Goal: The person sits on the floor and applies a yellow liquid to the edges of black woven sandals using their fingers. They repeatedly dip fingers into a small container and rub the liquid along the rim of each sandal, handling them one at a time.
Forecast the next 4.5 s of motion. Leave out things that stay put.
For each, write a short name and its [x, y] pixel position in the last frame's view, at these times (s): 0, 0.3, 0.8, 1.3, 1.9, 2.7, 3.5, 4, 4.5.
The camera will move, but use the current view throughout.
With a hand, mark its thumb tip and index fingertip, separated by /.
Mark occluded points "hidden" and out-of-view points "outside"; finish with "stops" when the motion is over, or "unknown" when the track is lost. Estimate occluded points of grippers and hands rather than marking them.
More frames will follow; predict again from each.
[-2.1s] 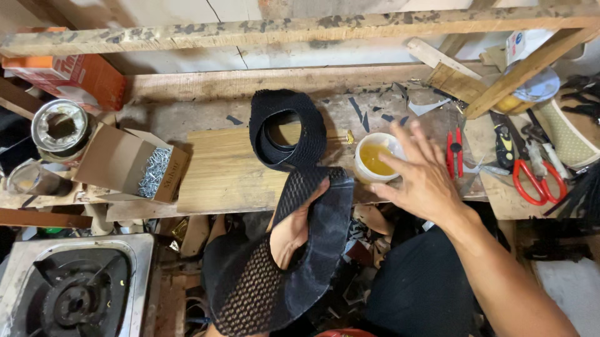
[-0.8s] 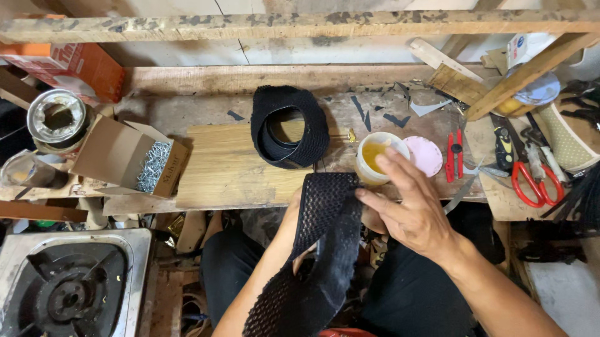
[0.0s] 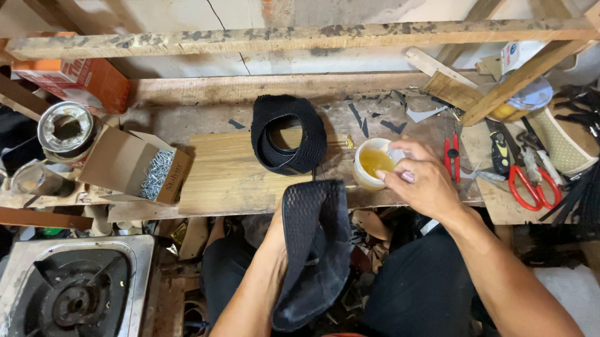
black woven sandal upper: [314, 251] [316, 249] [324, 245] [326, 241] [321, 255] [333, 306] [318, 220] [333, 226] [322, 224]
left hand: [314, 191]/[319, 189] [318, 188]/[325, 183] [328, 191]/[336, 185] [317, 177]/[321, 183] [319, 208]/[330, 212] [330, 257]/[341, 263] [325, 166]/[324, 160] [335, 178]/[345, 176] [320, 173]/[330, 176]
right hand: [382, 177]/[394, 179] [383, 199]/[380, 189] [375, 209]/[353, 201] [358, 220]/[359, 183] [373, 183]/[383, 161] [382, 190]/[394, 187] [384, 196]/[380, 166] [384, 199]/[360, 183] [367, 218]/[365, 189]

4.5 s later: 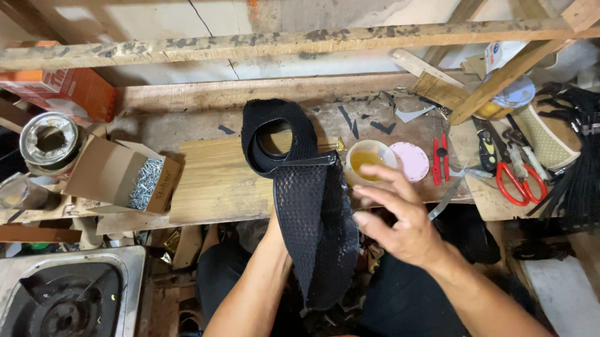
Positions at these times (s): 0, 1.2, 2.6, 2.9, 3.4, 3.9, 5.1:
black woven sandal upper: [316, 227] [316, 247] [312, 247] [309, 248] [315, 249] [315, 253] [306, 241]
left hand: [312, 176]/[323, 179] [312, 198]/[314, 202] [323, 208]/[328, 210] [318, 211]/[328, 209] [323, 208]/[336, 205] [322, 209]/[334, 205] [315, 208]/[327, 213]
right hand: [360, 219]/[357, 191] [369, 216]/[360, 196] [354, 207]/[351, 186] [362, 192]/[369, 168] [359, 221]/[344, 208] [368, 215]/[347, 208] [370, 212]/[364, 197]

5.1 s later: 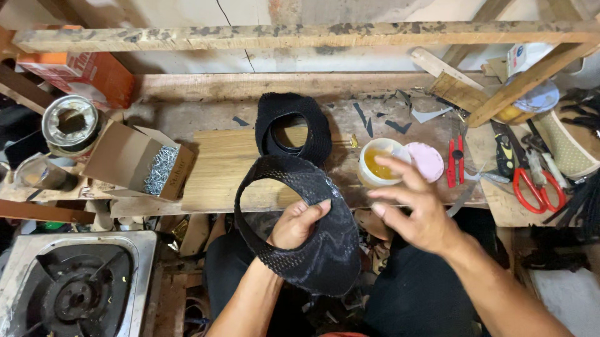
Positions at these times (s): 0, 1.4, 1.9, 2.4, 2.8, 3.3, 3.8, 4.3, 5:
black woven sandal upper: [314, 236] [314, 231] [312, 231] [314, 231] [316, 242] [310, 246] [316, 248] [321, 251] [323, 259]
left hand: [325, 204]/[337, 209] [326, 208]/[338, 214] [324, 208]/[335, 220] [326, 209]/[339, 218] [332, 216]/[342, 229] [325, 218]/[338, 224] [335, 224]/[347, 229] [343, 231]/[354, 232] [340, 234]/[352, 233]
right hand: [380, 210]/[375, 196] [361, 225]/[358, 199] [378, 198]/[381, 190] [374, 213]/[357, 201] [365, 196]/[365, 174] [377, 198]/[384, 195] [380, 209]/[351, 200] [369, 236]/[367, 201] [367, 245]/[365, 212]

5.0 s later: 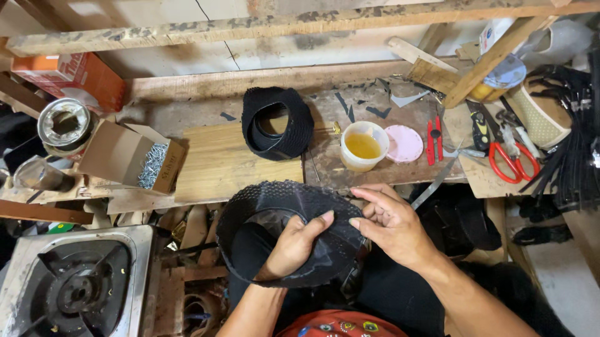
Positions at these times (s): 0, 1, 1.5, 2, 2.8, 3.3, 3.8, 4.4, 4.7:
black woven sandal upper: [314, 242] [304, 239] [297, 235] [303, 239] [281, 222] [306, 230] [308, 235] [316, 250] [320, 261]
left hand: [328, 216]/[341, 215] [320, 211]/[329, 212] [308, 211]/[321, 208] [318, 222]/[332, 214] [302, 206]/[313, 203] [308, 192]/[318, 196] [309, 202]/[313, 202] [316, 214]/[320, 210] [320, 230]/[330, 219]
right hand: [355, 225]/[351, 194] [361, 170]/[365, 152] [362, 177]/[366, 176] [367, 214]/[343, 205] [362, 214]/[357, 198] [351, 171]/[358, 152] [358, 162]/[372, 157] [354, 211]/[346, 192] [360, 209]/[345, 197]

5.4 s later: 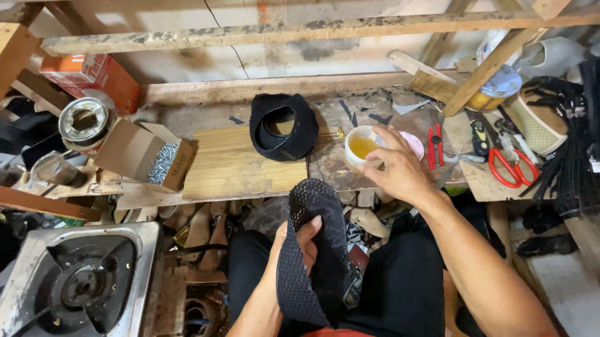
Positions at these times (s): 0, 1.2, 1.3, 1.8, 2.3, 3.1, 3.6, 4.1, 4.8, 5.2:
black woven sandal upper: [317, 253] [317, 249] [319, 248] [319, 249] [324, 256] [318, 249] [320, 248] [321, 256] [319, 225] [295, 217]
left hand: [319, 219]/[310, 232] [324, 215]/[323, 225] [323, 216]/[323, 220] [321, 217]/[329, 208] [330, 225]/[342, 218] [323, 220]/[331, 227] [325, 219]/[339, 223] [331, 226]/[346, 230] [323, 192]/[328, 190] [317, 205]/[327, 206]
right hand: [363, 169]/[367, 160] [353, 174]/[358, 152] [352, 170]/[360, 145] [362, 221]/[351, 203] [365, 215]/[347, 203] [351, 175]/[360, 151] [357, 233]/[344, 212] [363, 223]/[347, 213] [349, 231]/[348, 197] [353, 214]/[355, 181]

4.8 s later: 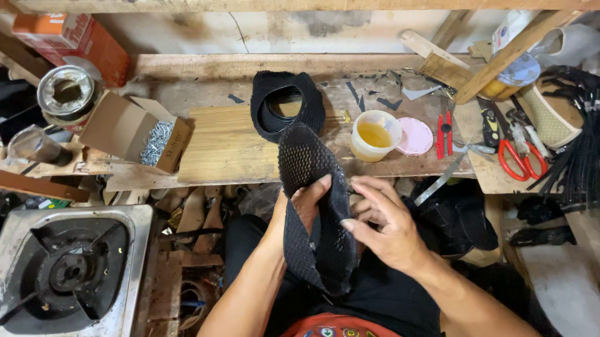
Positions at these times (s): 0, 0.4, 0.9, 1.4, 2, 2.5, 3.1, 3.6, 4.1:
black woven sandal upper: [321, 213] [296, 204] [294, 206] [300, 209] [302, 207] [307, 208] [312, 207] [319, 226] [324, 206]
left hand: [327, 180]/[331, 177] [320, 193]/[330, 193] [313, 199]/[323, 203] [321, 205]/[319, 216] [322, 201]/[330, 211] [329, 205]/[337, 215] [334, 206]/[333, 209] [319, 196]/[326, 199] [330, 188]/[337, 184]
right hand: [351, 220]/[352, 185] [357, 203]/[360, 169] [371, 174]/[375, 156] [358, 153]/[372, 129] [365, 208]/[356, 187] [369, 215]/[350, 207] [350, 214]/[346, 182] [360, 154]/[370, 138] [367, 147]/[376, 141]

